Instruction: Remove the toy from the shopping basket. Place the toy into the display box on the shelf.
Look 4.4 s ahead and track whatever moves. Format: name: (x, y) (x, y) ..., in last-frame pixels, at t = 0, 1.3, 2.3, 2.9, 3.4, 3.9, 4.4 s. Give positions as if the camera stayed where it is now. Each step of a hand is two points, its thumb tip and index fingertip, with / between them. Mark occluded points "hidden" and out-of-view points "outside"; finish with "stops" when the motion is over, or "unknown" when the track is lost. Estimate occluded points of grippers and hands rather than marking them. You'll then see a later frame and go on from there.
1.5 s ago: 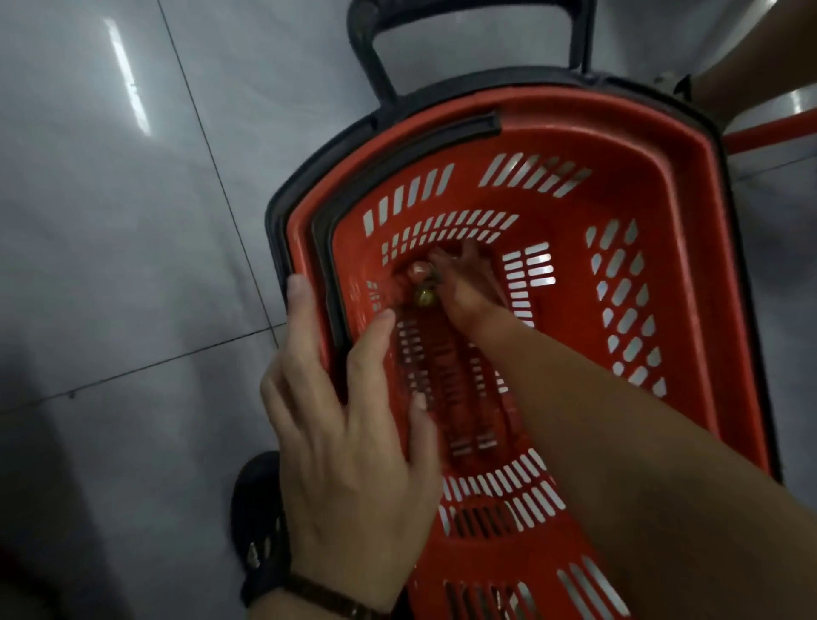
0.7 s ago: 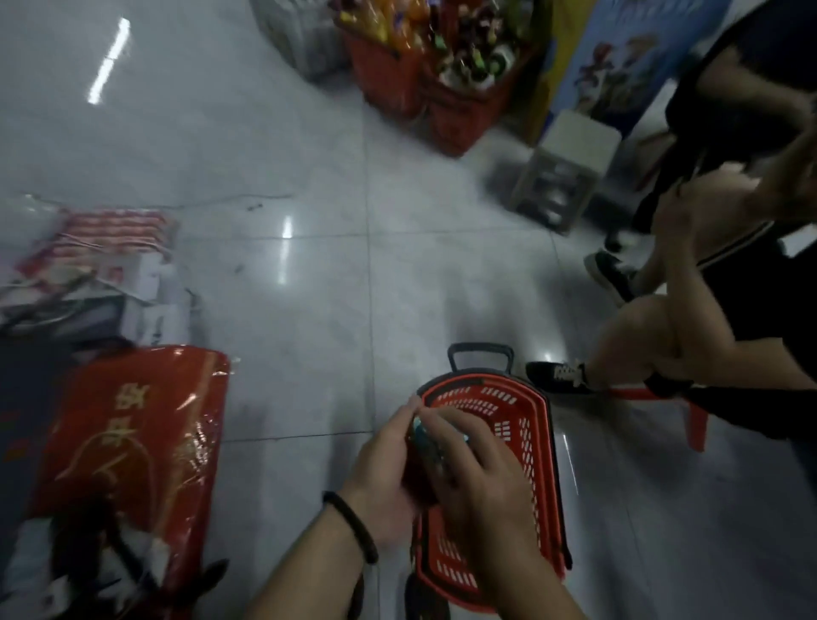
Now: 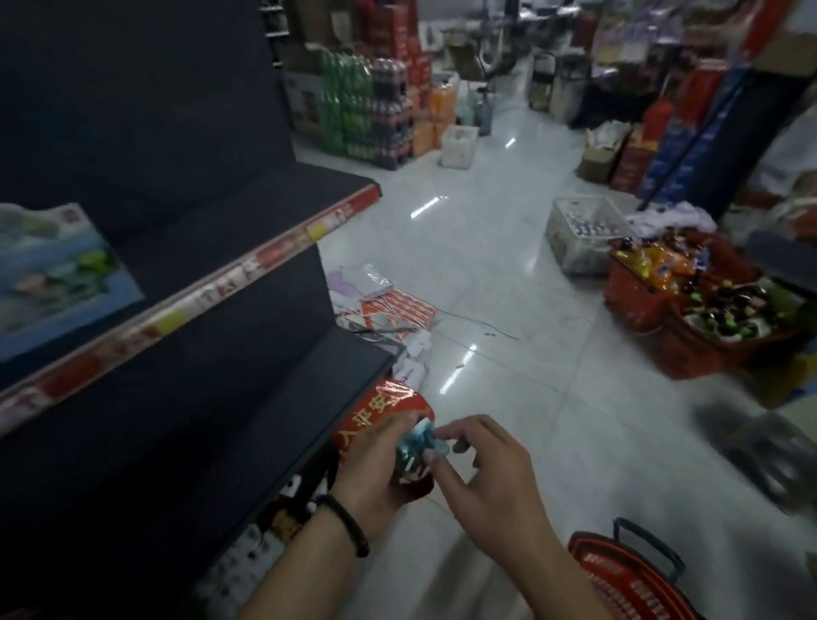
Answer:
light blue small toy: (425, 437) (39, 235) (45, 276) hidden hidden hidden (45, 273)
light blue small toy: (410, 458) outside outside outside outside (45, 274) (61, 288)
left hand: (424, 420)/(434, 425) (3, 318)/(13, 310) outside outside outside outside outside
right hand: (428, 456)/(434, 440) (46, 247)/(40, 233) (40, 261)/(70, 273) outside (21, 276)/outside (65, 284)/(36, 264) (79, 291)/(59, 288)

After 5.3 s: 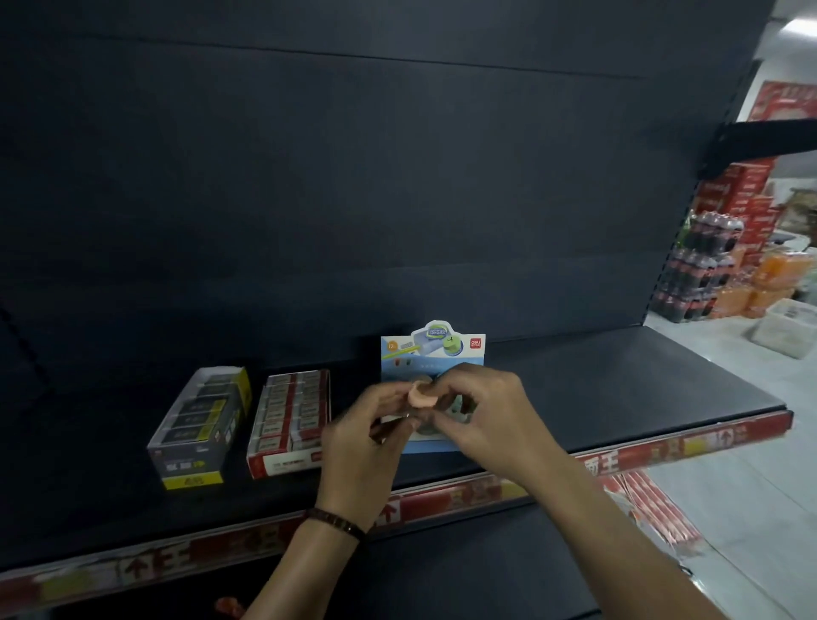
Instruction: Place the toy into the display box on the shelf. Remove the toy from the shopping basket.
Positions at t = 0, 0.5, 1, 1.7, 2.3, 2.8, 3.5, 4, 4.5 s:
left hand: (418, 422)/(416, 388) (408, 444)/(417, 426) (404, 454)/(419, 447) outside outside outside outside outside outside
right hand: (432, 414)/(428, 398) (428, 385)/(429, 390) (427, 390)/(423, 396) outside outside outside outside unknown

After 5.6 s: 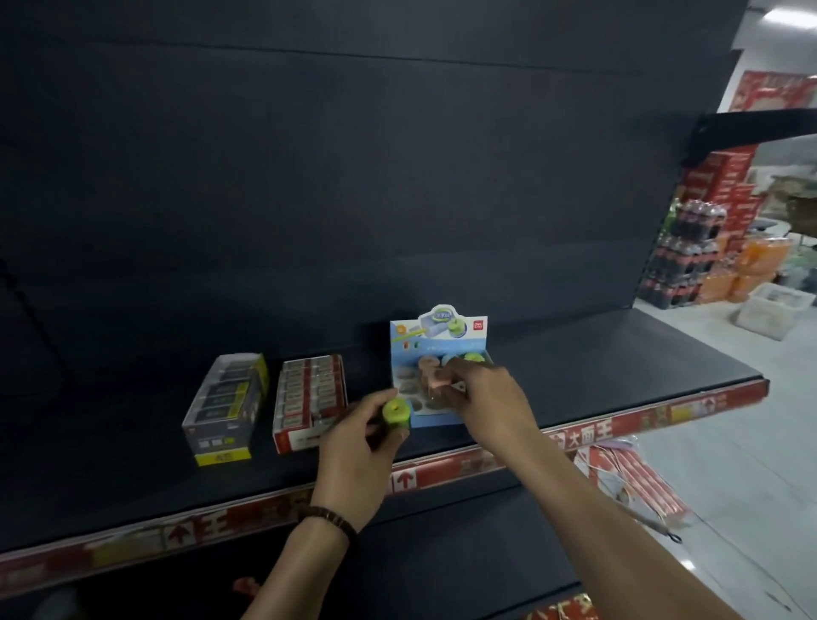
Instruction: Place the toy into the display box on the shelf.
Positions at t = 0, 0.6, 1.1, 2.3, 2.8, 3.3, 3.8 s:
light blue small toy: (456, 378) (456, 378) (456, 378) (454, 374) (413, 380) (414, 361) hidden
light blue small toy: (461, 394) (461, 394) (461, 394) (459, 392) (420, 403) (420, 382) (411, 349)
peach pink small toy: (431, 379) (431, 379) (431, 379) (430, 376) (389, 385) (393, 366) (389, 338)
peach pink small toy: (438, 382) (434, 393) (438, 392) (435, 393) (395, 403) (397, 382) (392, 350)
green small toy: (397, 413) (407, 391) (478, 351) (474, 371) (431, 374) hidden hidden
blue toy display box: (440, 369) (440, 369) (440, 369) (439, 370) (396, 377) (400, 359) (394, 332)
gray and yellow eraser box: (226, 407) (226, 407) (226, 407) (226, 407) (242, 396) (264, 371) (276, 350)
red and white eraser box: (310, 401) (310, 401) (310, 401) (310, 401) (313, 401) (328, 380) (334, 362)
left hand: (406, 431)/(402, 392) (408, 412)/(411, 370) (431, 413)/(436, 397) (272, 422)/(236, 384) (301, 440)/(261, 386) (312, 416)/(289, 373) (315, 397)/(298, 345)
right hand: (444, 386)/(441, 375) (442, 386)/(434, 377) (490, 361)/(484, 348) (436, 432)/(437, 366) (398, 440)/(391, 385) (392, 411)/(393, 365) (390, 374)/(390, 334)

